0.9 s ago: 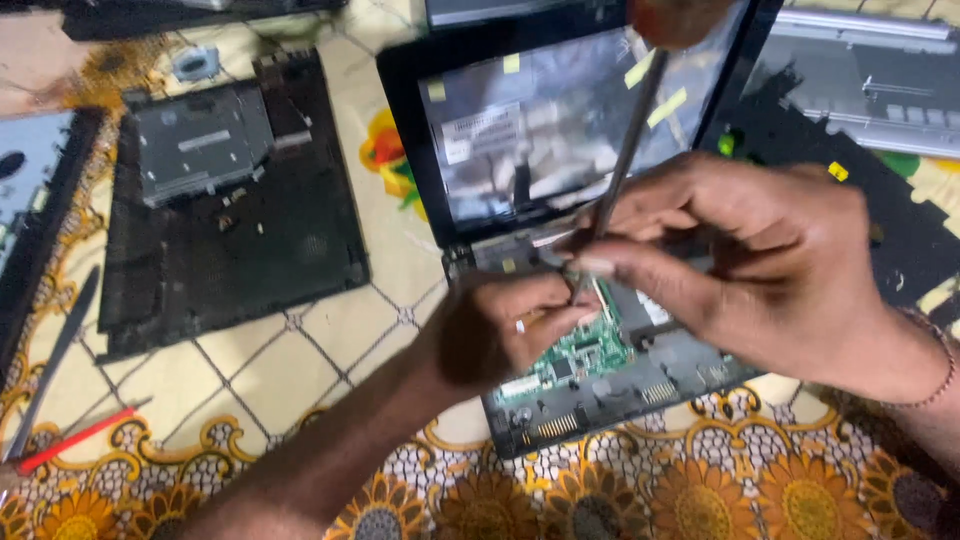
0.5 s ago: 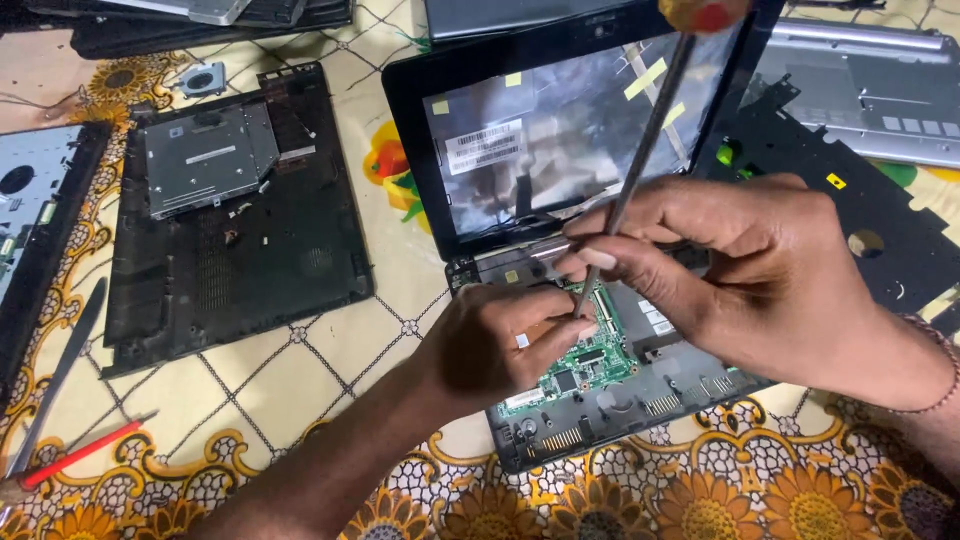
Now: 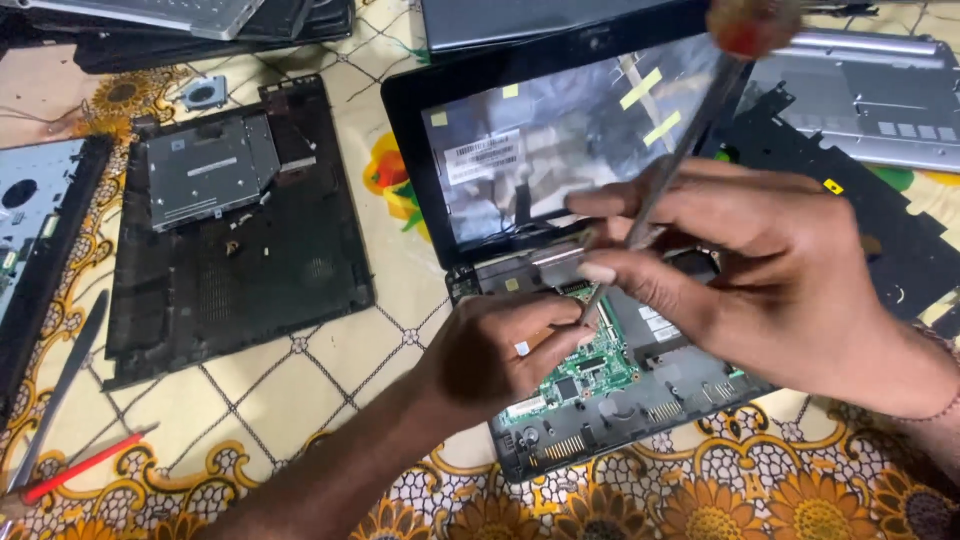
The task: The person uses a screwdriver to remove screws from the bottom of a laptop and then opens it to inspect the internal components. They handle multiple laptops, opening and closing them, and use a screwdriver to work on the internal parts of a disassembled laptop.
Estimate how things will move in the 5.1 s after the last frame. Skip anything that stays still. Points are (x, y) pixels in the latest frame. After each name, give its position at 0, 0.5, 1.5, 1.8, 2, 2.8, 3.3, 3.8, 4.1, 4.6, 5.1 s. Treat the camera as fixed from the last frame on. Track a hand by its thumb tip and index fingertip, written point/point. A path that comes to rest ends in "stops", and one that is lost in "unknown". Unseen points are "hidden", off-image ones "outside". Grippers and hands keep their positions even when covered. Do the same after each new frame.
long screwdriver with amber and red handle: (678, 154) (680, 140) (692, 133) (675, 146) (650, 160) (578, 141) (565, 147) (572, 145) (568, 140) (574, 147) (605, 133)
left hand: (588, 333)/(588, 311) (576, 326)/(584, 305) (421, 372)/(403, 396) (390, 395)/(386, 392) (413, 380)/(363, 401) (524, 313)/(518, 326) (525, 314)/(514, 327) (523, 313)/(532, 320) (536, 316)/(519, 308) (537, 312)/(534, 300) (539, 307)/(532, 309)
right hand: (602, 268)/(620, 250) (617, 259)/(585, 231) (684, 106)/(666, 82) (679, 131)/(666, 88) (629, 157)/(622, 108) (532, 212)/(556, 204) (524, 216)/(560, 213) (526, 253)/(574, 286) (524, 255)/(520, 228) (541, 252)/(557, 280) (540, 228)/(563, 205)

